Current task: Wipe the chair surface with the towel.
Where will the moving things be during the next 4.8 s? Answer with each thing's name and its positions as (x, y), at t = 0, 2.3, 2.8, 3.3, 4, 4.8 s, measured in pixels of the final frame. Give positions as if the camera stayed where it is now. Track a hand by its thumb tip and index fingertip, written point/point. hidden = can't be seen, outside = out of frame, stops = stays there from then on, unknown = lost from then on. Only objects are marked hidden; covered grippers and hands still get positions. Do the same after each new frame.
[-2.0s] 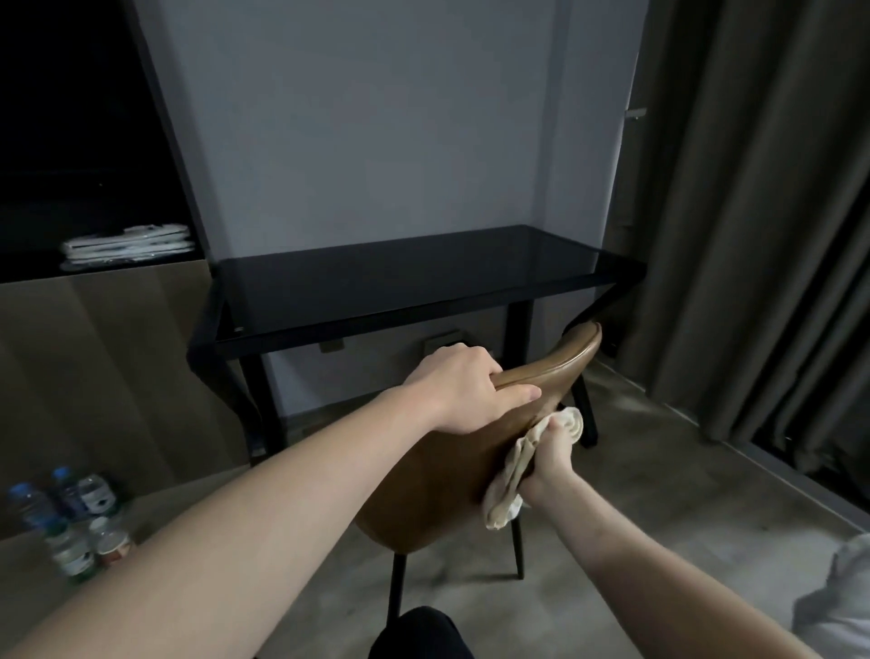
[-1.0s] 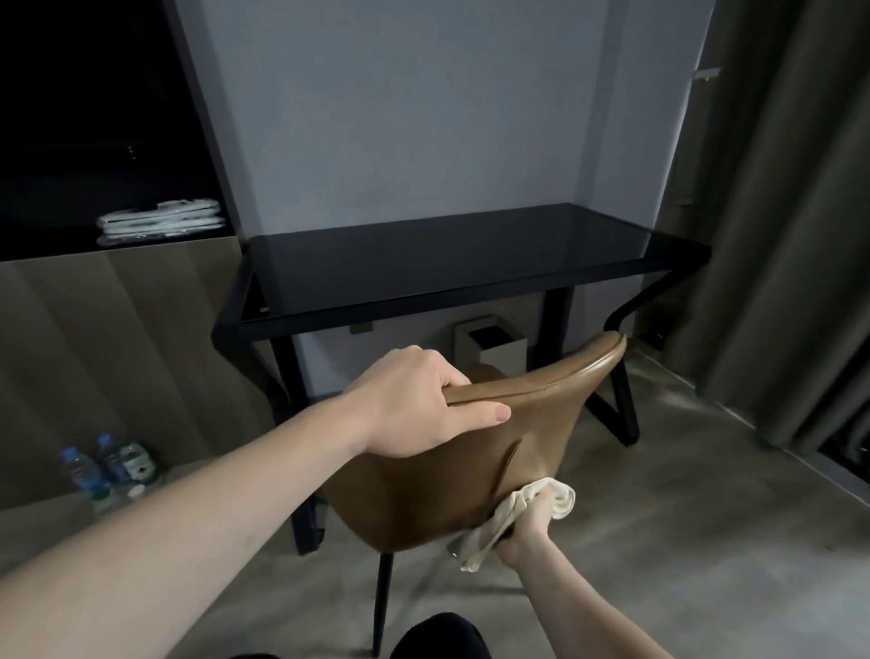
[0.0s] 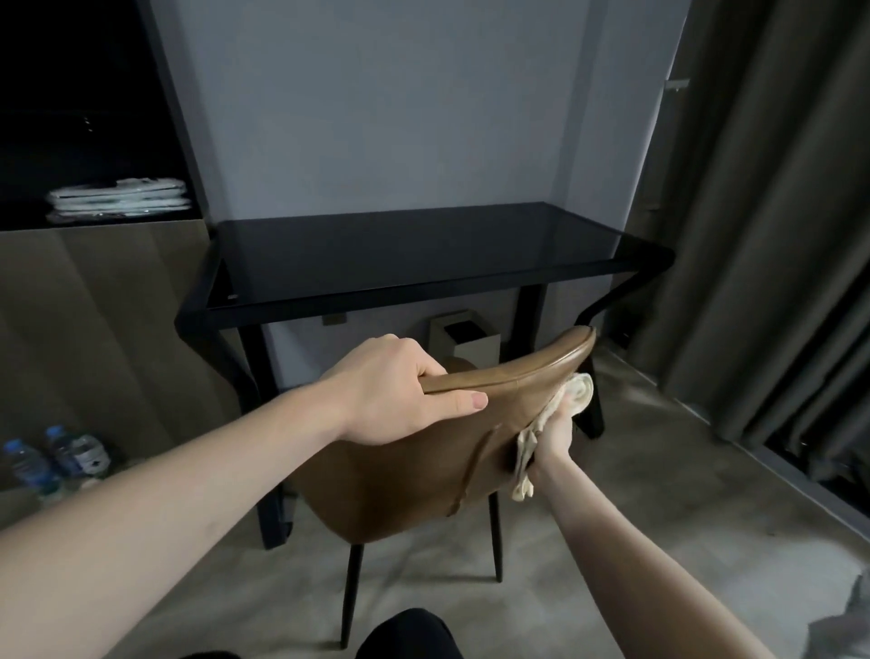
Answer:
cream towel with red lettering: (548, 419) (442, 451) (418, 495) (474, 423) (538, 416) (546, 405)
left hand: (487, 389)/(435, 418) (502, 329)/(496, 383) (502, 326)/(479, 379) (507, 332)/(486, 384) (518, 329)/(475, 375) (521, 330)/(469, 377)
right hand: (571, 379)/(524, 398) (466, 417)/(452, 432) (452, 460)/(430, 453) (519, 371)/(501, 360) (563, 366)/(517, 371) (567, 365)/(523, 380)

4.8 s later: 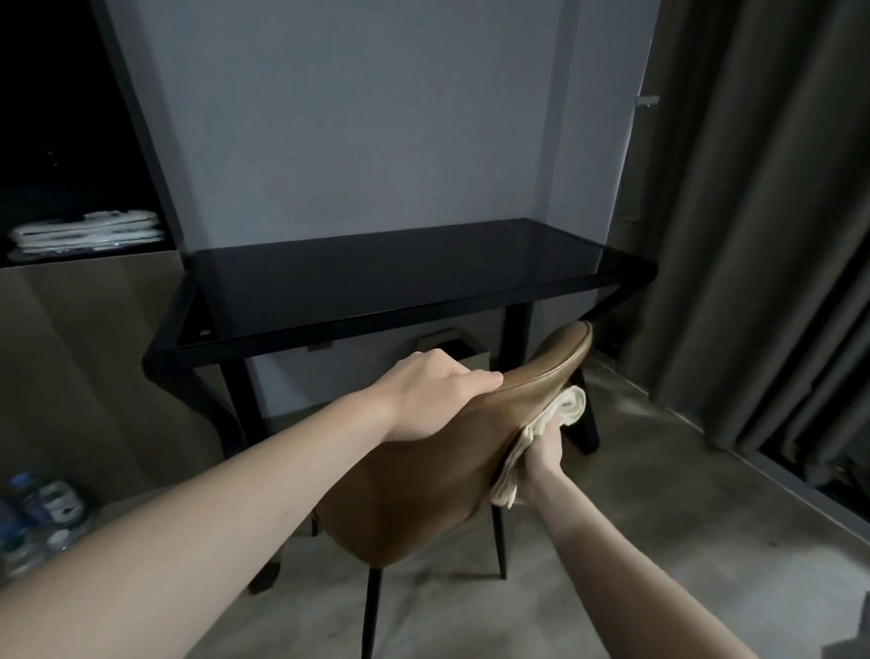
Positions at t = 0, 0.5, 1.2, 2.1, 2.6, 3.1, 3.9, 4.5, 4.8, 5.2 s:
cream towel with red lettering: (536, 435) (569, 396) (516, 388) (534, 410) (434, 521) (497, 488) (560, 350) (517, 471) (546, 428) (573, 377)
left hand: (502, 366)/(452, 415) (498, 361)/(449, 412) (349, 395)/(376, 426) (354, 391)/(362, 436) (357, 393)/(353, 439) (359, 392)/(349, 437) (354, 393)/(358, 440) (364, 391)/(360, 434) (363, 392)/(356, 439) (362, 393)/(354, 438)
right hand: (555, 392)/(511, 408) (584, 344)/(541, 357) (412, 402)/(421, 362) (568, 371)/(544, 391) (504, 499)/(457, 492) (527, 439)/(490, 440) (564, 330)/(594, 316) (538, 418)/(500, 435) (565, 365)/(522, 379) (594, 333)/(550, 349)

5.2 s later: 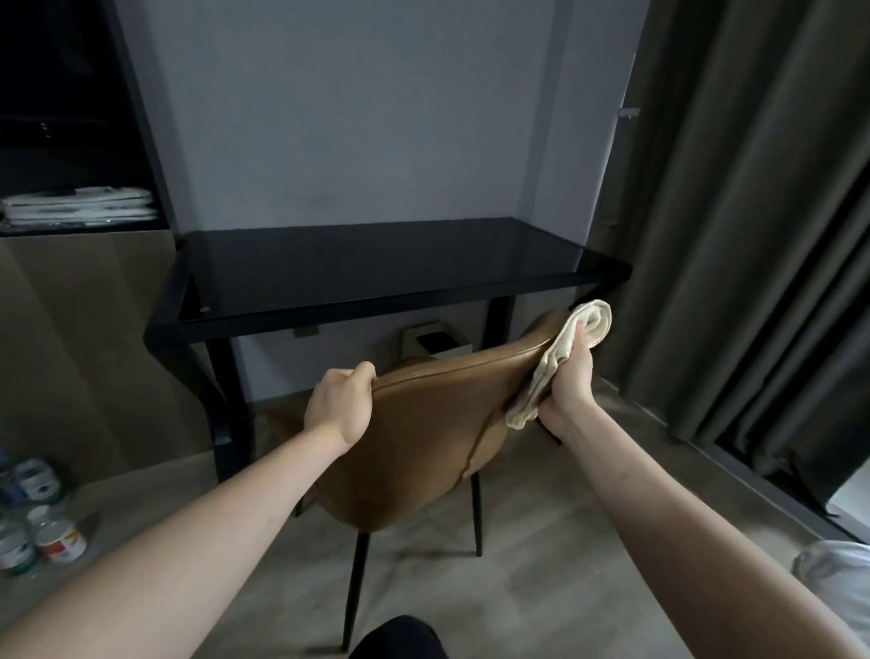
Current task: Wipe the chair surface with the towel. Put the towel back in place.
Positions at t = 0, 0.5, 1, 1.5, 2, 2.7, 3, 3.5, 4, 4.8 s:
cream towel with red lettering: (555, 356) (469, 478) (453, 418) (412, 501) (418, 463) (477, 269) (401, 374) (439, 337) (499, 285) (118, 88)
left hand: (368, 362)/(360, 403) (365, 363)/(368, 404) (369, 365)/(364, 402) (368, 364)/(359, 400) (364, 364)/(360, 400) (263, 335)/(300, 351) (233, 410)/(274, 405) (363, 417)/(370, 412) (373, 372)/(391, 368) (71, 68)/(77, 64)
right hand: (575, 317)/(535, 332) (504, 433)/(466, 438) (496, 377)/(465, 397) (453, 448)/(422, 468) (455, 419)/(435, 421) (434, 284)/(425, 268) (382, 382)/(367, 362) (432, 333)/(454, 348) (492, 293)/(491, 312) (138, 77)/(156, 122)

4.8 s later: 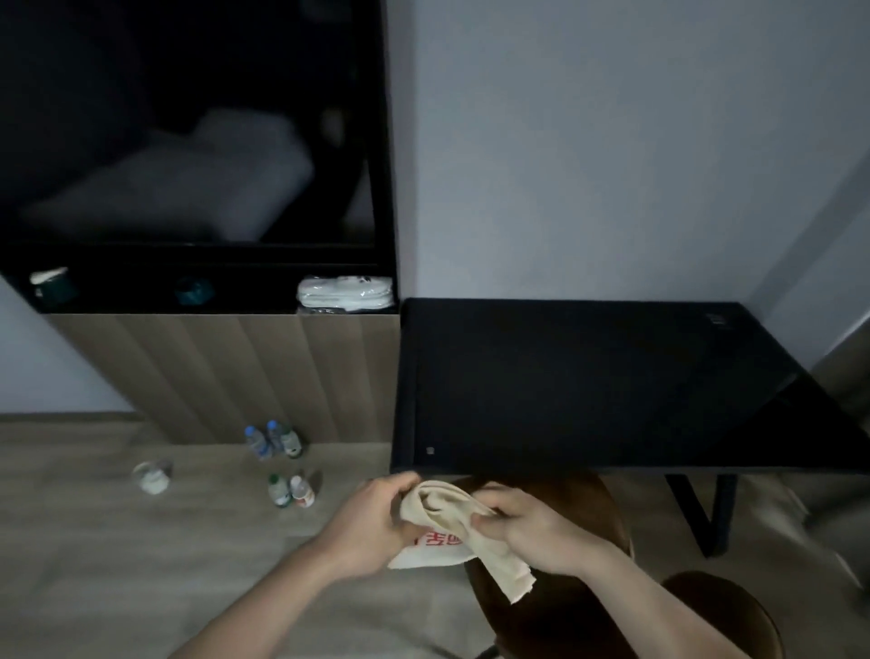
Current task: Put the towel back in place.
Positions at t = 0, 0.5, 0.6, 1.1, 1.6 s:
cream towel with red lettering: (459, 527) (299, 407) (296, 385) (262, 331) (238, 307)
left hand: (438, 528)/(437, 507) (300, 364)/(304, 370) (287, 341)/(294, 355) (243, 326)/(246, 321) (217, 304)/(222, 292)
right hand: (472, 513)/(472, 524) (330, 403)/(332, 390) (321, 371)/(326, 368) (278, 328)/(287, 323) (256, 305)/(265, 296)

